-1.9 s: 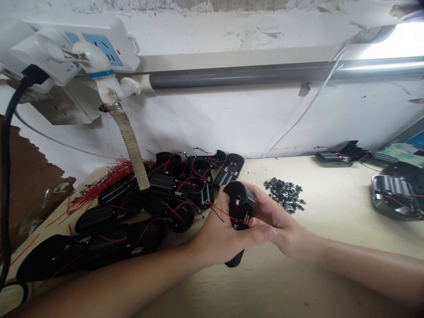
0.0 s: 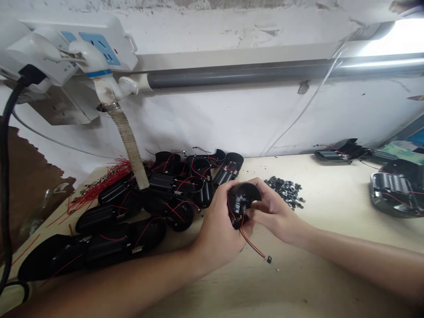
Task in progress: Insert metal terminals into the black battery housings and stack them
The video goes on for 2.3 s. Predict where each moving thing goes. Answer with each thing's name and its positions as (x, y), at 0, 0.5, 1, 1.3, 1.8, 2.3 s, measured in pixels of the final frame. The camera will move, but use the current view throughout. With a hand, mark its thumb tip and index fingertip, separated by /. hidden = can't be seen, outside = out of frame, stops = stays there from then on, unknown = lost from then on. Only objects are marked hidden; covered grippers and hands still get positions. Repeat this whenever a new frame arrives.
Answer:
black battery housing with red wires: (242, 207) (243, 208) (242, 208) (242, 207) (237, 192) (221, 162)
left hand: (253, 221)/(242, 186) (252, 224)/(243, 185) (256, 225)/(242, 186) (257, 223)/(238, 183) (256, 214)/(223, 168) (264, 254)/(272, 237)
right hand: (244, 213)/(243, 197) (250, 218)/(243, 196) (248, 216)/(241, 196) (244, 212)/(238, 190) (247, 192)/(245, 171) (227, 162)/(224, 145)

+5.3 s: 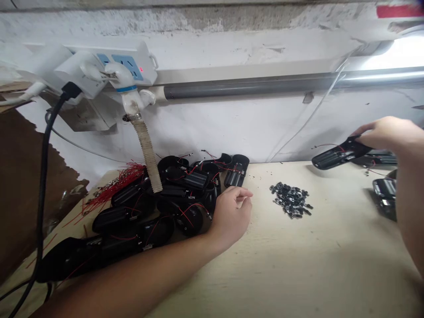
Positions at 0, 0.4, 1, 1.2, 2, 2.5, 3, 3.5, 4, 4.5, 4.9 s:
black battery housing with red wires: hidden (287, 170) (245, 185) (246, 186) (240, 189) (238, 189) (237, 187) (238, 188) (238, 188) (239, 187) (241, 186)
small metal terminal: hidden hidden hidden hidden (263, 181) (250, 186) stops
left hand: (247, 199)/(254, 196) (263, 193)/(250, 182) (246, 185)/(246, 180) (246, 185)/(246, 180) (246, 185)/(242, 185) (245, 190)/(238, 185) (242, 186)/(239, 182) (243, 187)/(242, 183) (242, 186)/(241, 183) (243, 186)/(239, 181) (245, 189)/(237, 180)

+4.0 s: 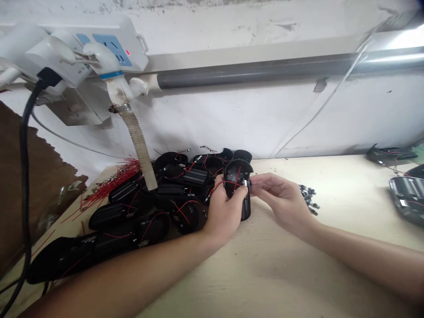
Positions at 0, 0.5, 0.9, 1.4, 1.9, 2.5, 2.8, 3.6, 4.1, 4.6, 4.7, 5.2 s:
black battery housing with red wires: (238, 187) (238, 186) (241, 185) (240, 185) (240, 187) (239, 191) (244, 194) (246, 195) (247, 195) stops
left hand: (243, 184)/(241, 180) (244, 183)/(239, 178) (246, 187)/(238, 178) (246, 185)/(239, 176) (248, 183)/(242, 180) (249, 185)/(245, 180) (267, 206)/(254, 180) (267, 206)/(256, 183) (267, 206)/(256, 183) (272, 215)/(256, 182) (275, 218)/(258, 183) (285, 218)/(259, 180)
right hand: (251, 188)/(249, 182) (250, 185)/(252, 182) (252, 182)/(255, 180) (251, 184)/(252, 178) (253, 186)/(253, 179) (253, 186)/(252, 177) (254, 194)/(246, 165) (257, 199)/(245, 172) (256, 199)/(247, 172) (259, 200)/(247, 172) (258, 200)/(248, 172) (256, 203)/(249, 172)

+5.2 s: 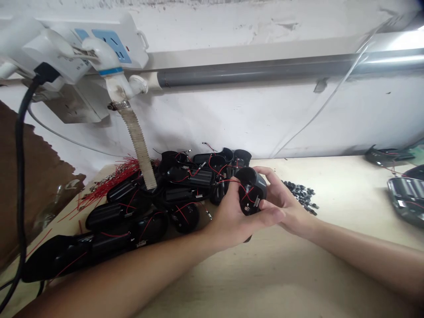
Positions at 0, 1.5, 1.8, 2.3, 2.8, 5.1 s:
black battery housing with red wires: (250, 195) (248, 192) (251, 191) (255, 192) (256, 194) (115, 210)
left hand: (286, 217)/(259, 179) (270, 209)/(249, 174) (265, 207)/(250, 170) (263, 212)/(253, 172) (263, 211)/(256, 171) unknown
right hand: (256, 203)/(249, 172) (258, 185)/(244, 166) (260, 196)/(250, 173) (261, 200)/(256, 178) (262, 203)/(255, 177) (65, 263)/(131, 198)

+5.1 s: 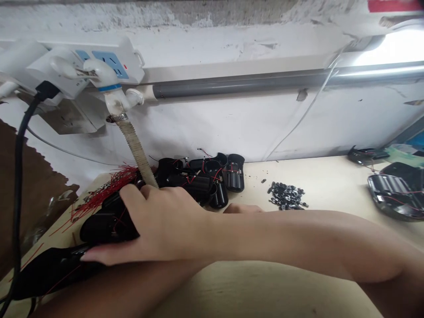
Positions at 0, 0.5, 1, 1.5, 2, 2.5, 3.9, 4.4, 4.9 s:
black battery housing with red wires: (113, 219) (115, 210) stops
black battery housing with red wires: (396, 186) (347, 175) (316, 167) (296, 163) (247, 178) (248, 202) (240, 207) (233, 199) (234, 201)
small metal terminal: (264, 181) (264, 181) (264, 181) (264, 181) hidden hidden (260, 179) (244, 184) (244, 188)

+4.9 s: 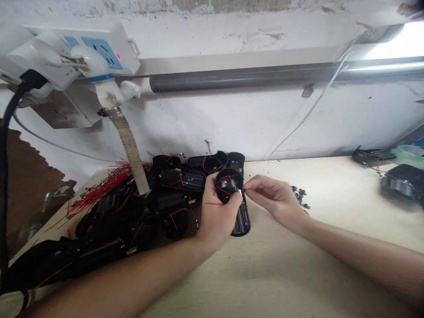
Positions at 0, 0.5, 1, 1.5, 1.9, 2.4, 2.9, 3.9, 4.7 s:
black battery housing with red wires: (233, 201) (232, 200) (231, 200) (232, 199) (232, 200) (232, 200) (234, 203) (240, 210) (242, 212)
left hand: (240, 191)/(227, 179) (239, 190)/(227, 180) (240, 191)/(228, 181) (239, 191)/(229, 180) (239, 192)/(229, 181) (241, 192)/(230, 181) (247, 195)/(237, 182) (258, 218)/(251, 200) (267, 221)/(253, 200)
right hand: (245, 191)/(244, 190) (245, 191)/(243, 187) (245, 192)/(244, 186) (246, 191)/(244, 188) (244, 192)/(245, 191) (244, 192)/(245, 193) (248, 194)/(245, 182) (252, 211)/(234, 174) (253, 208)/(236, 175)

